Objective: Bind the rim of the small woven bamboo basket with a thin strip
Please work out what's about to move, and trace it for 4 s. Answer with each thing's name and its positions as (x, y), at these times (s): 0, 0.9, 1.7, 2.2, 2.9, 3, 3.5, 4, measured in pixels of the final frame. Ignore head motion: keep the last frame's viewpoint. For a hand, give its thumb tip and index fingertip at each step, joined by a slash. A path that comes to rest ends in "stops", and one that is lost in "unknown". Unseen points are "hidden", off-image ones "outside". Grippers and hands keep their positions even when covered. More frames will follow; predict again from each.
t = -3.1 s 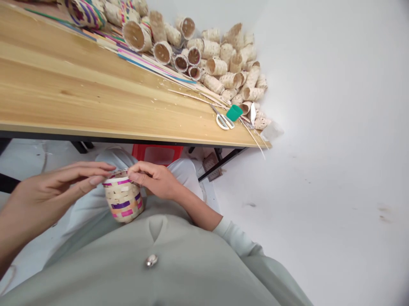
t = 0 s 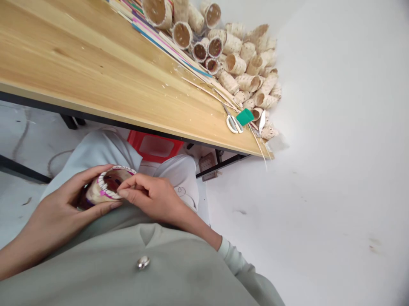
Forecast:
small woven bamboo basket with pink and purple stripes: (107, 188) (111, 182) (96, 186) (93, 189) (93, 186) (94, 186) (96, 185) (92, 187)
left hand: (117, 196)/(107, 168) (122, 186)/(113, 165) (87, 179)/(94, 179) (86, 182)/(87, 181) (65, 190)/(72, 181) (75, 193)/(84, 185) (78, 193)/(91, 182) (73, 185)/(82, 174)
right hand: (117, 194)/(117, 192) (113, 189)/(112, 191) (119, 179)/(115, 170) (105, 176)/(101, 179) (102, 175)/(99, 179) (105, 174)/(100, 178) (107, 174)/(102, 178) (105, 177)/(100, 182)

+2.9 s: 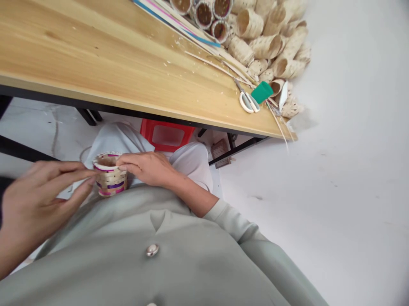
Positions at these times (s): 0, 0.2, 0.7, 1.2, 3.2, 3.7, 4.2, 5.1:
left hand: (87, 180)/(92, 171) (95, 182)/(102, 175) (98, 182)/(108, 172) (92, 174)/(99, 164) unknown
right hand: (116, 165)/(115, 169) (119, 164)/(116, 168) (121, 163)/(118, 168) (119, 166)/(117, 171) (126, 165)/(121, 159) (124, 165)/(116, 166) (124, 165)/(115, 167) (125, 164)/(118, 166)

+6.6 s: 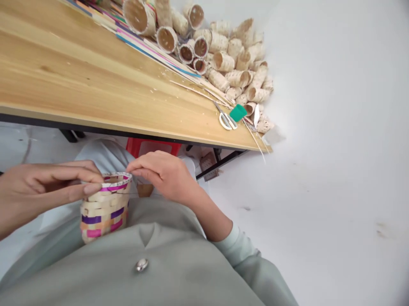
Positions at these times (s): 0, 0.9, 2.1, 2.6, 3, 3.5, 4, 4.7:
small woven bamboo basket with pink and purple stripes: (105, 207) (104, 211) (106, 211) (106, 208) (98, 210) (88, 211) (103, 208) (117, 181)
left hand: (95, 185)/(94, 192) (100, 189)/(106, 198) (107, 186)/(106, 199) unknown
right hand: (130, 167)/(123, 178) (116, 178)/(113, 186) (118, 182)/(116, 188) (107, 191)/(109, 176) (128, 179)/(127, 167) (127, 196)/(135, 202) (143, 147)/(149, 158) (124, 135)/(129, 149)

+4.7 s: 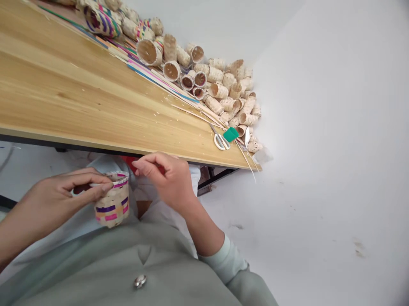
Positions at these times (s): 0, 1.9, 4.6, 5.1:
small woven bamboo basket with pink and purple stripes: (112, 201) (74, 169) (65, 229) (69, 235)
left hand: (111, 187)/(108, 189) (75, 175)/(76, 181) (66, 210)/(62, 209) (72, 215)/(69, 222)
right hand: (130, 161)/(131, 173) (121, 232)/(116, 254) (95, 199)/(82, 206) (96, 203)/(85, 214)

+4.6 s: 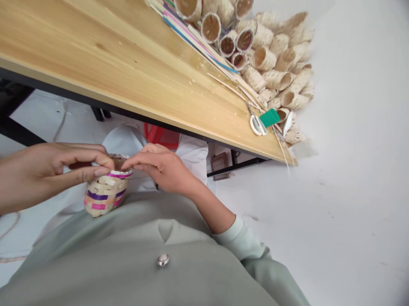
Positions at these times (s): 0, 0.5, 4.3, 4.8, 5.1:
small woven bamboo basket with pink and purple stripes: (108, 187) (111, 193) (122, 187) (126, 189) (126, 190)
left hand: (108, 170)/(104, 168) (113, 175)/(110, 182) unknown
right hand: (132, 164)/(121, 169) (133, 169)/(123, 177) (146, 162)/(136, 165) (147, 165)/(138, 169) (146, 165)/(137, 171)

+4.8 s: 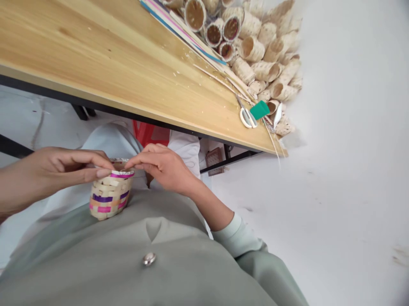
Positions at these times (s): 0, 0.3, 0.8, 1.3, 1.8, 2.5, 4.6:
left hand: (106, 173)/(106, 173) (110, 172)/(108, 174) (114, 172)/(111, 178) (114, 174)/(114, 179) (114, 172)/(115, 174) (113, 166)/(111, 164) unknown
right hand: (132, 163)/(123, 168) (131, 164)/(122, 171) (131, 163)/(121, 173) (127, 166)/(120, 176) (126, 168)/(123, 172) (110, 164)/(108, 163) (128, 167)/(121, 168)

